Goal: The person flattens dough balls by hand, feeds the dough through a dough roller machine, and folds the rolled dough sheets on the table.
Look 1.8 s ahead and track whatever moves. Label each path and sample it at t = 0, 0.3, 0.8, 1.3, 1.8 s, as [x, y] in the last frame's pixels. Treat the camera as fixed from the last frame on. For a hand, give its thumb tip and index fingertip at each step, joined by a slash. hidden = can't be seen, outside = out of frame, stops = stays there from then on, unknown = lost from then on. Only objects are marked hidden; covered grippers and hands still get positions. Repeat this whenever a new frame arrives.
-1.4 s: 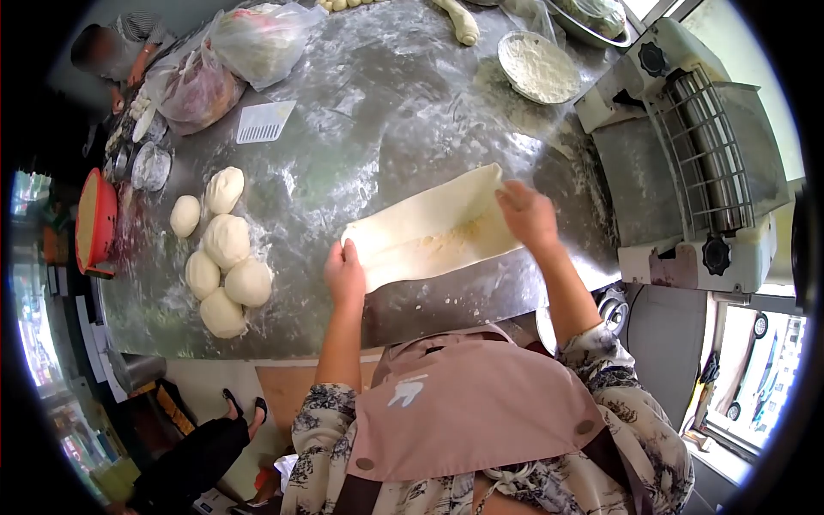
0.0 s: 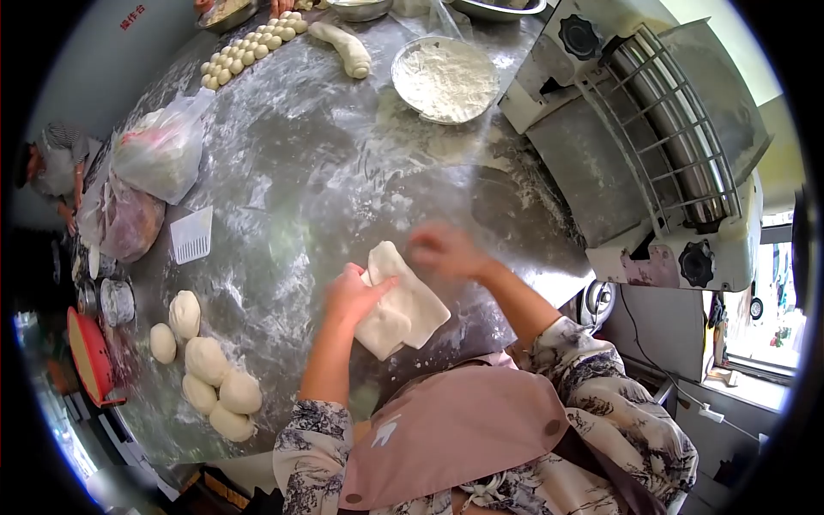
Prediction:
rolled dough sheet: [402, 306] [398, 301] [394, 316] [383, 316] [364, 328]
left hand: [392, 280]/[363, 277] [399, 278]/[380, 274] [392, 305]/[384, 300] [343, 348]/[324, 342] [349, 360]/[332, 354]
right hand: [424, 248]/[422, 233] [439, 168]/[451, 145] [377, 287]/[367, 270] [360, 316]/[353, 282] [323, 322]/[312, 307]

